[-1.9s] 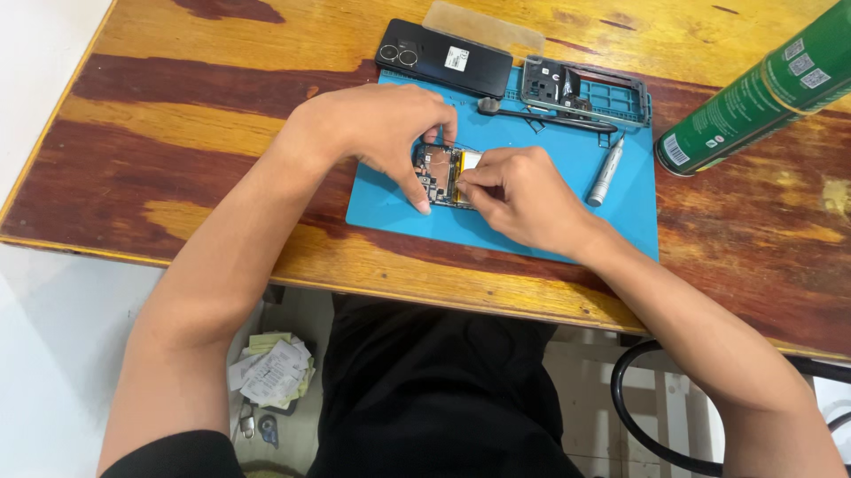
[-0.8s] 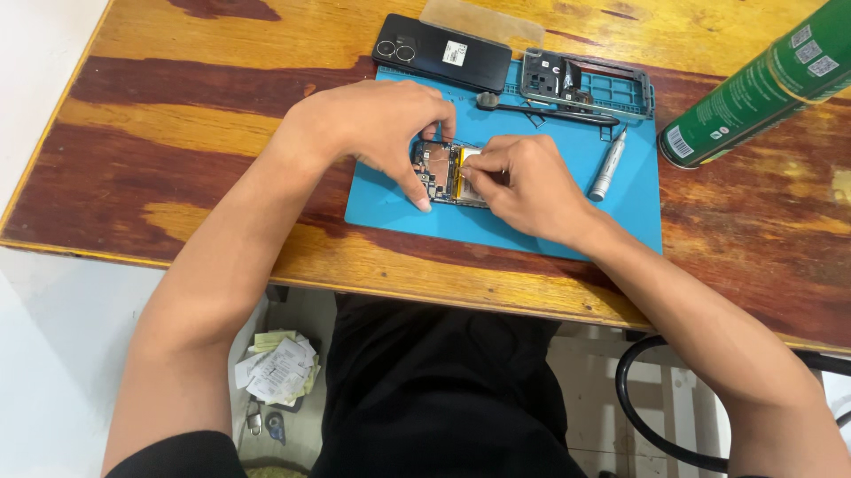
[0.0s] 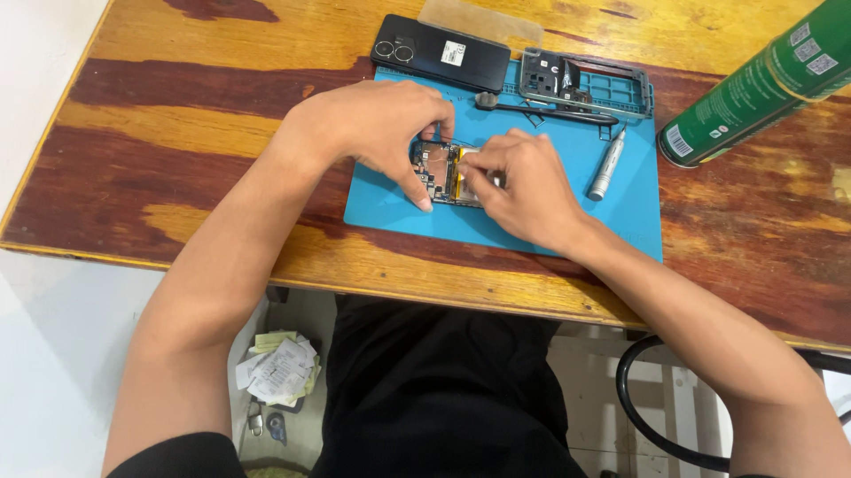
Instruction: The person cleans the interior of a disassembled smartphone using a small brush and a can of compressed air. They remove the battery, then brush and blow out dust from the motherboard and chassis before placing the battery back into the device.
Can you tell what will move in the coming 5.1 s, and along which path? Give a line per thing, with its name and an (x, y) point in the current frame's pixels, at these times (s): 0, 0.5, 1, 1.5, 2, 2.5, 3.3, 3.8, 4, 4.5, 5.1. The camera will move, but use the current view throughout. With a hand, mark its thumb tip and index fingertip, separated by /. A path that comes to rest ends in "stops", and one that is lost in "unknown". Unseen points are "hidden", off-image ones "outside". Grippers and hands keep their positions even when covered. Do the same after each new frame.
opened smartphone chassis with battery: (467, 174) (480, 175) (473, 175) (473, 174) (481, 173) (480, 174) (485, 173) (479, 174) (489, 171) stops
left hand: (416, 208)/(434, 140) (430, 203)/(462, 119) (427, 201)/(460, 127) (429, 205)/(461, 127) (433, 205)/(466, 123) (440, 202)/(468, 126) (442, 197)/(473, 119) (443, 194)/(473, 122) (445, 193)/(470, 123) (448, 198)/(466, 128) (440, 169)/(454, 132)
right hand: (465, 172)/(460, 171) (478, 156)/(475, 144) (473, 158)/(469, 144) (473, 157)/(469, 147) (480, 140)/(478, 132) (477, 143)/(478, 138) (484, 138)/(475, 130) (488, 154)/(477, 134) (489, 137)/(478, 127) (477, 137)/(471, 124) (481, 140)/(473, 128)

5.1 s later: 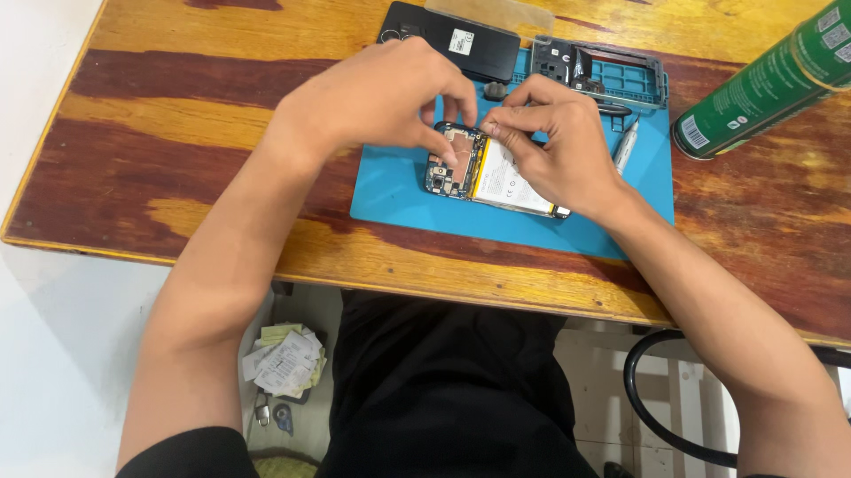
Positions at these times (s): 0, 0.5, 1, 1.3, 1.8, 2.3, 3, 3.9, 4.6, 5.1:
opened smartphone chassis with battery: (497, 170) (497, 171) (505, 169) (506, 170) (510, 164) (511, 162) (512, 161) (510, 151) (508, 146) (506, 146)
left hand: (447, 162)/(461, 123) (451, 120)/(455, 115) (450, 202)/(470, 117) (451, 192)/(464, 126) (451, 181)/(460, 144) (457, 177)/(473, 127) (460, 174)/(490, 112) (487, 97)/(456, 111) (493, 88)/(467, 103) (493, 87)/(466, 102)
right hand: (489, 132)/(480, 119) (487, 133)/(480, 121) (495, 127)/(489, 116) (495, 128)/(491, 117) (502, 117)/(500, 110) (506, 115)/(505, 107) (508, 113)/(507, 108) (518, 101)/(520, 95) (521, 97)/(527, 98) (529, 100)/(528, 98)

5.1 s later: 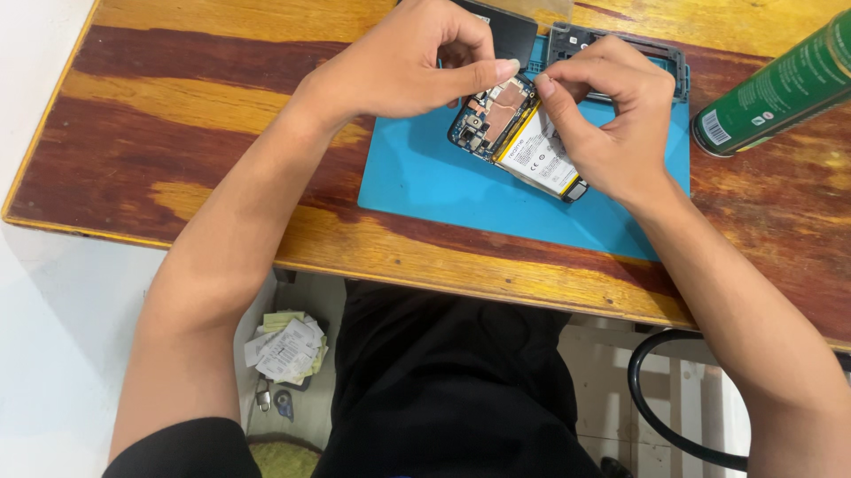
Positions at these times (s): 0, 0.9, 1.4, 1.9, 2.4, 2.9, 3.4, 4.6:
left hand: (511, 73)/(481, 89) (510, 55)/(486, 91) (508, 57)/(477, 86) (508, 56)/(475, 84) (509, 60)/(481, 81) (508, 59)/(485, 78) (504, 55)/(480, 76) (502, 52)/(475, 86)
right hand: (547, 88)/(547, 86) (548, 86)/(550, 89) (548, 86)/(549, 91) (549, 85)/(551, 89) (548, 89)/(546, 88) (546, 90)/(544, 86) (548, 77)/(549, 79) (499, 161)/(530, 62)

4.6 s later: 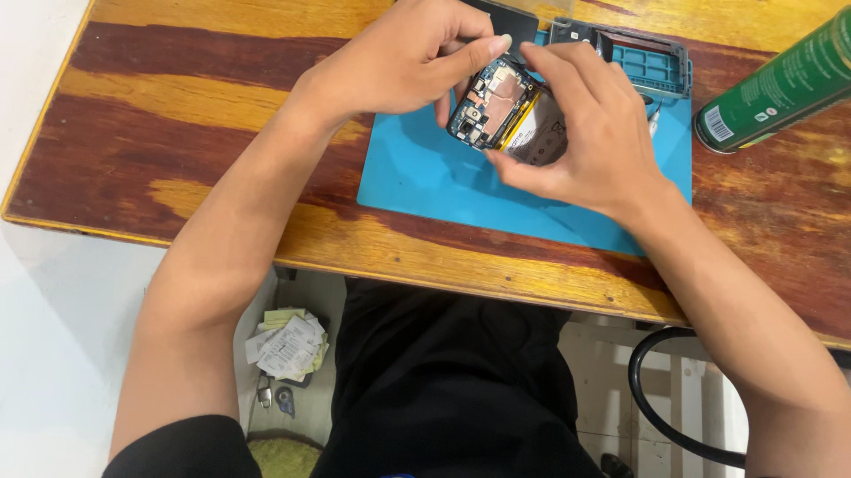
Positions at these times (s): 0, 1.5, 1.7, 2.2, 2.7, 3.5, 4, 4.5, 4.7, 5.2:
opened smartphone chassis with battery: (519, 119) (524, 129) (526, 130) (521, 135) (494, 156) (518, 168) (505, 161) (502, 169) (495, 165) (495, 165)
silver precision screwdriver: (654, 123) (654, 123) (654, 123) (638, 140) (691, 44) (622, 97) stops
small black loudspeaker module: hidden (581, 182) (587, 170) (583, 168) (563, 170) (563, 170) (569, 173) (547, 176) (552, 143) (555, 45)
left hand: (503, 46)/(475, 81) (452, 141)/(499, 61) (446, 144)/(489, 68) (445, 154)/(482, 69) (432, 171)/(429, 114) (557, 206)/(572, 148) (574, 182)/(570, 157) (531, 181)/(537, 168) (549, 149)/(556, 135) (542, 62)/(541, 38)
right hand: (500, 158)/(531, 56) (555, 111)/(574, 63) (626, 96)/(682, 96) (615, 165)/(659, 168) (663, 49)/(692, 44) (612, 116)/(614, 80) (612, 128)/(606, 101) (611, 126)/(607, 102) (607, 130)/(606, 101) (589, 108)/(601, 82)

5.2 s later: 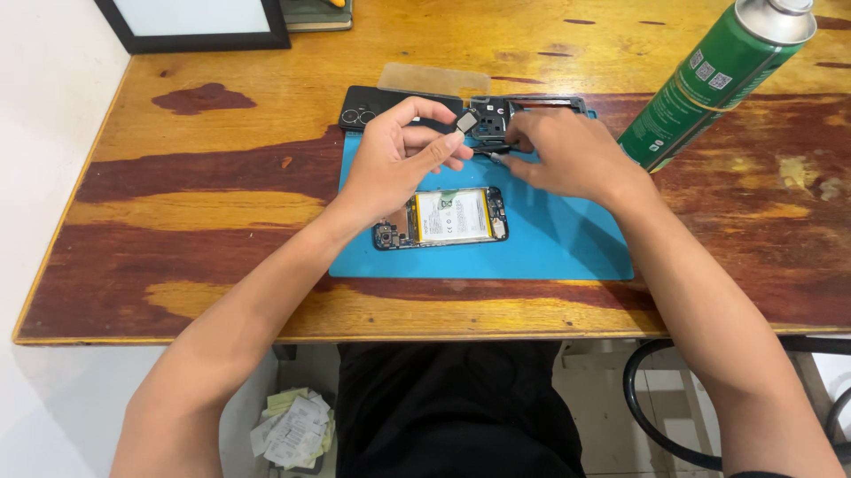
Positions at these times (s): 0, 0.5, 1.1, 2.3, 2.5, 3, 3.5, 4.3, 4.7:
small black loudspeaker module: (464, 123) (466, 149) (464, 144) (431, 101) (429, 93) (423, 82) (420, 86) (418, 92) (434, 134)
small black cleaning brush: (484, 150) (484, 150) (484, 150) (448, 168) (450, 164) (499, 64) (483, 125) (467, 111) (460, 105)
left hand: (454, 139)/(453, 120) (452, 161)/(445, 156) (447, 149)/(453, 119) (410, 99)/(428, 89) (399, 90)/(425, 83) (392, 85)/(416, 73) (403, 102)/(413, 84) (398, 107)/(411, 91) (427, 132)/(429, 120)
right hand: (509, 164)/(515, 142) (492, 156)/(478, 132) (497, 128)/(485, 120) (478, 174)/(479, 164) (479, 166)/(478, 155) (524, 91)/(535, 70) (491, 121)/(496, 118) (483, 129)/(488, 118) (495, 109)/(506, 118)

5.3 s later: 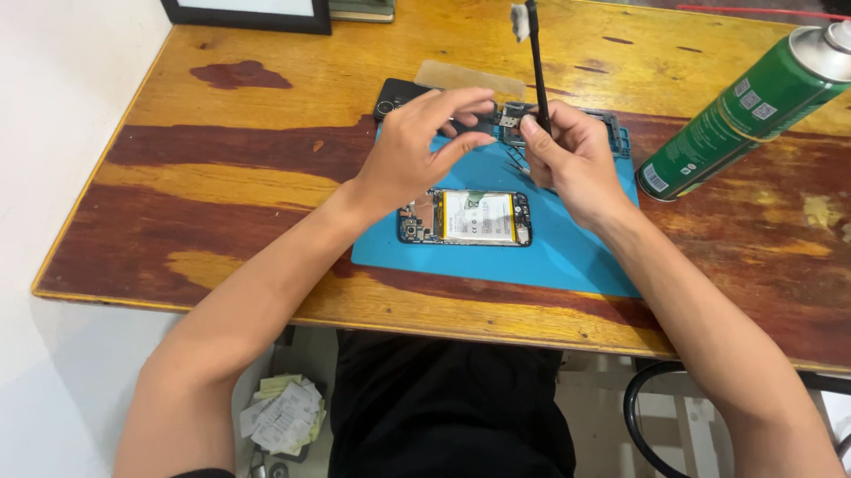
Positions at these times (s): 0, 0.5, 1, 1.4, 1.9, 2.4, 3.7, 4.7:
small black loudspeaker module: (479, 126) (452, 92) (451, 68) (459, 89) (465, 92) (466, 94) (455, 83) (449, 56)
small black cleaning brush: (539, 69) (490, 107) (501, 101) (509, 100) (514, 101) (507, 120) (510, 108) (508, 109)
left hand: (489, 140)/(489, 92) (452, 90)/(464, 97) (454, 89)/(463, 62) (462, 105)/(473, 86) (466, 110)/(477, 89) (463, 111)/(476, 82) (437, 87)/(463, 73) (452, 90)/(458, 46)
right hand: (529, 122)/(523, 134) (515, 126)/(497, 153) (529, 115)/(530, 140) (532, 114)/(548, 127) (539, 116)/(549, 125) (530, 132)/(540, 148) (527, 120)/(544, 125) (525, 127)/(535, 127)

